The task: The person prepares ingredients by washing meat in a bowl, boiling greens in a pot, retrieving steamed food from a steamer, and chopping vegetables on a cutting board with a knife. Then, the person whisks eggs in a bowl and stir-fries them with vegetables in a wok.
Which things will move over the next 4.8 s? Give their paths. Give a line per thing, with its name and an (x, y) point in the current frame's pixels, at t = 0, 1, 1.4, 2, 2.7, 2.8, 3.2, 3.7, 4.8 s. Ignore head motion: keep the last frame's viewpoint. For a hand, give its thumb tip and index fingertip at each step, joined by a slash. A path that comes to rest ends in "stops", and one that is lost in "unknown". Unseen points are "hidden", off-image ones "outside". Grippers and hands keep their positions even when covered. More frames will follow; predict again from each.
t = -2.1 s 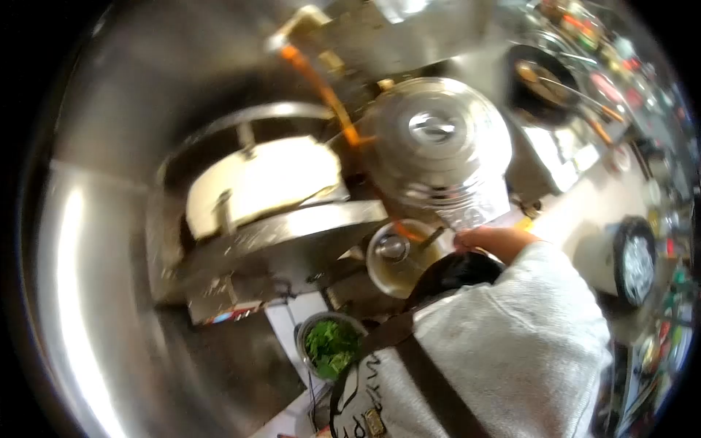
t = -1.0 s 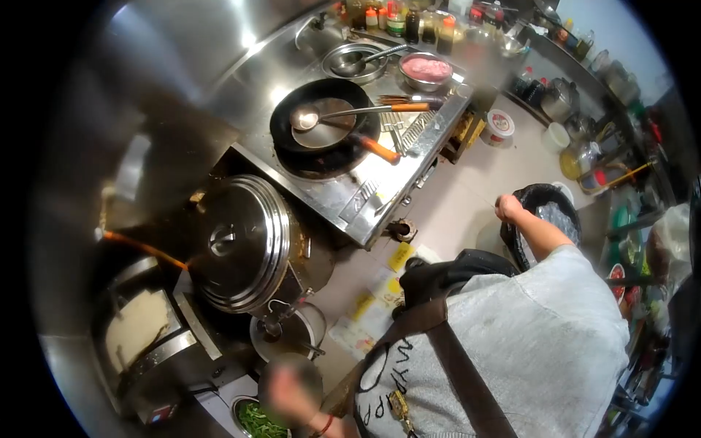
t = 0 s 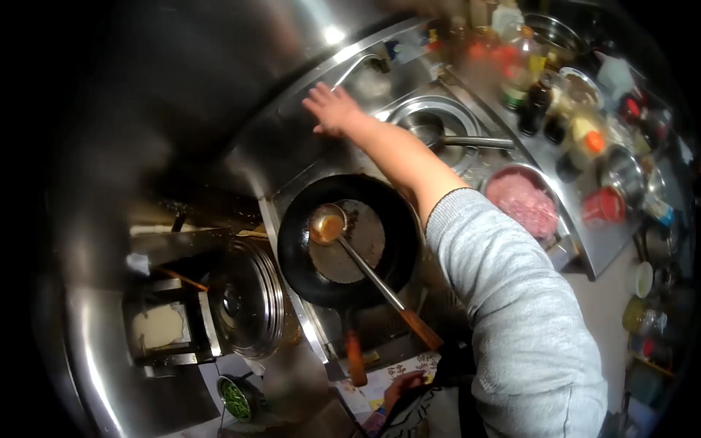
long ladle with wooden handle: (370, 272) (331, 304) (352, 323) (336, 316) (298, 356) (312, 358) (334, 349) (330, 351) (328, 350)
bamboo wok brush: (462, 264) (464, 242) (340, 282) (327, 253) (338, 254) (318, 254) (324, 253) (317, 260) (342, 286)
curved steel faucet spout: (350, 70) (392, 80) stops
left hand: (409, 380)/(417, 372) (336, 375)/(343, 362) (324, 395)/(336, 389) (309, 381)/(317, 379) (322, 434)/(316, 418) (340, 428)/(331, 414) (366, 412)/(359, 400) (347, 403)/(331, 398) (364, 369)/(347, 349)
right hand: (316, 125)/(309, 96) (491, 271)/(495, 247) (380, 290)/(372, 263) (356, 259)/(345, 239) (364, 258)/(359, 241) (334, 266)/(333, 248) (339, 256)/(347, 249) (339, 266)/(340, 251) (378, 270)/(367, 250)

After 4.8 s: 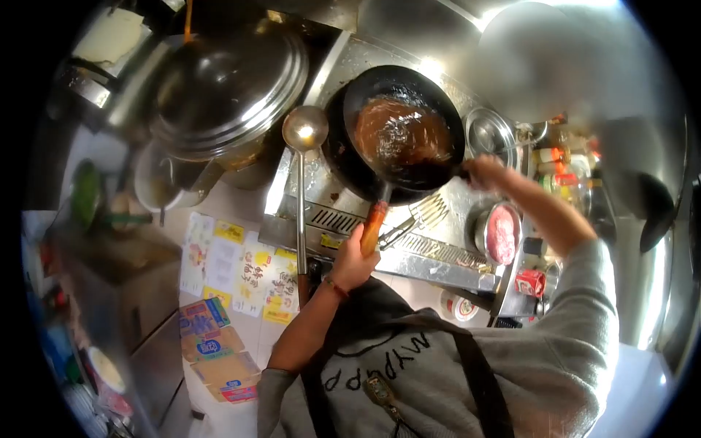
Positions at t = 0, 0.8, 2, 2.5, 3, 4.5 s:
black wok with wooden handle: (403, 128) (402, 128) (402, 128) (423, 129) (443, 126) (415, 135)
bamboo wok brush: (440, 171) (419, 166) (422, 82) (494, 197) (470, 170) (503, 233)
left hand: (372, 252)/(370, 221) (374, 246)/(378, 228) (389, 232)/(393, 221) (425, 262)/(419, 255) (427, 266)/(424, 247) (413, 246)/(417, 240)
right hand: (469, 187)/(461, 167) (436, 181)/(424, 164) (457, 99)/(454, 92) (507, 221)/(508, 203) (470, 187)/(467, 182) (502, 242)/(514, 222)

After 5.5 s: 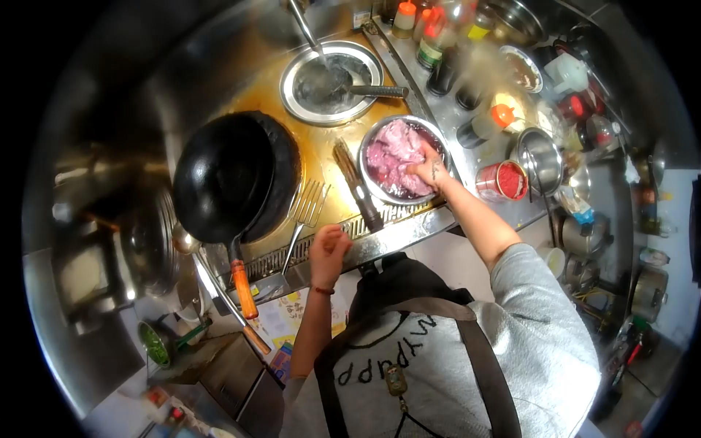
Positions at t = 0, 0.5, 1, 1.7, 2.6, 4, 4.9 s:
steel bowl of raw meat: (403, 160) (402, 161) (373, 181) (359, 183) (374, 165) (389, 152) (367, 159)
left hand: (342, 238)/(335, 226) (389, 193)/(384, 181) (362, 213)/(348, 191) (349, 204)/(338, 191) (381, 176)/(378, 170) (438, 155)/(432, 151) (369, 210)/(358, 193)
right hand: (405, 169)/(415, 142) (405, 148)/(417, 128) (370, 168)/(372, 157) (357, 166)/(358, 154) (373, 151)/(372, 149) (379, 144)/(364, 139) (369, 131)/(368, 132)

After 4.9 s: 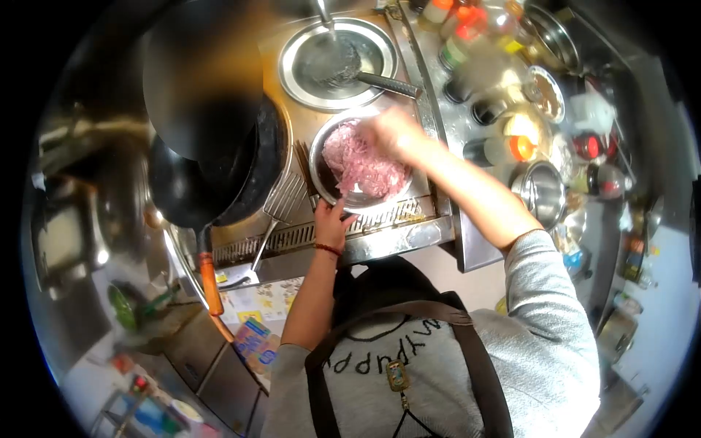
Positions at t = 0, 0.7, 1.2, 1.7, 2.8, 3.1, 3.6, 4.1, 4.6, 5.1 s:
steel water scoop: (332, 64) (337, 67) (409, 91) (436, 105) (335, 62) stops
left hand: (353, 216)/(344, 196) (369, 178)/(380, 166) (375, 193)/(384, 157) (362, 192)/(376, 156) (349, 170)/(331, 158) (350, 154)/(333, 144) (351, 159)/(344, 146) (348, 158)/(341, 148) (364, 192)/(357, 171) (353, 190)/(356, 160)
right hand: (370, 133)/(368, 133) (388, 111)/(392, 114) (466, 215)/(465, 210) (473, 228)/(475, 223) (349, 172)/(363, 143) (352, 176)/(356, 151) (364, 179)/(362, 163) (368, 178)/(372, 147) (385, 149)/(385, 140) (364, 191)/(361, 175)

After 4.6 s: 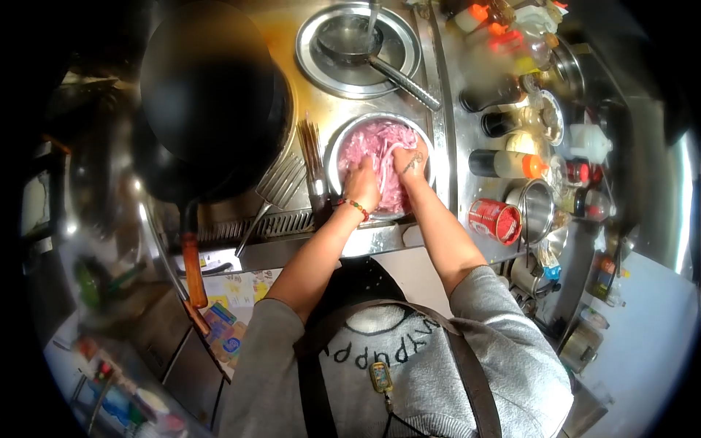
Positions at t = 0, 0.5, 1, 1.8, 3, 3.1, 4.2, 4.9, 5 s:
steel bowl of raw meat: (380, 165) (380, 165) (380, 165) (408, 195) (586, 340) (585, 333) hidden hidden hidden
left hand: (371, 185)/(366, 162) (365, 182)/(373, 150) (327, 200)/(323, 178) (347, 217)/(349, 190) (554, 316)/(552, 314) (538, 302)/(537, 297) (408, 339)/(404, 336) (275, 413)/(285, 377) (239, 417)/(240, 378)
right hand: (398, 144)/(399, 135) (376, 184)/(376, 167) (388, 183)/(371, 165) (423, 235)/(424, 227) (574, 352)/(573, 351) (574, 346)/(574, 345) (540, 304)/(538, 299) (326, 380)/(316, 385) (296, 353)/(288, 357)

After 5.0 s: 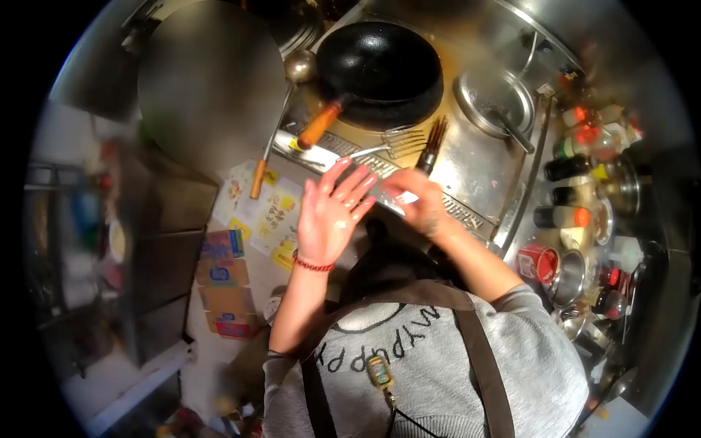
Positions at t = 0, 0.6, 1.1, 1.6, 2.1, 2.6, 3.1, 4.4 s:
long ladle with wooden handle: (277, 126) (266, 104) (253, 64) (259, 64) hidden hidden hidden hidden
large steel pot lid: hidden hidden (285, 47) (285, 47) (285, 47) (282, 48) (237, 13) (131, 98)
left hand: (302, 182)/(344, 158) (251, 167)/(258, 167) (222, 144)/(235, 132) (262, 101)/(270, 114) (136, 174)/(136, 174) (148, 196)/(149, 197) (139, 175)/(140, 173) (128, 184)/(121, 178)
right hand: (393, 189)/(390, 181) (473, 194)/(474, 191) (370, 238)/(370, 240) (285, 192)/(286, 196) (243, 37)/(241, 37) (267, 28)/(275, 26) (225, 5)/(233, 11) (117, 88)/(120, 89)

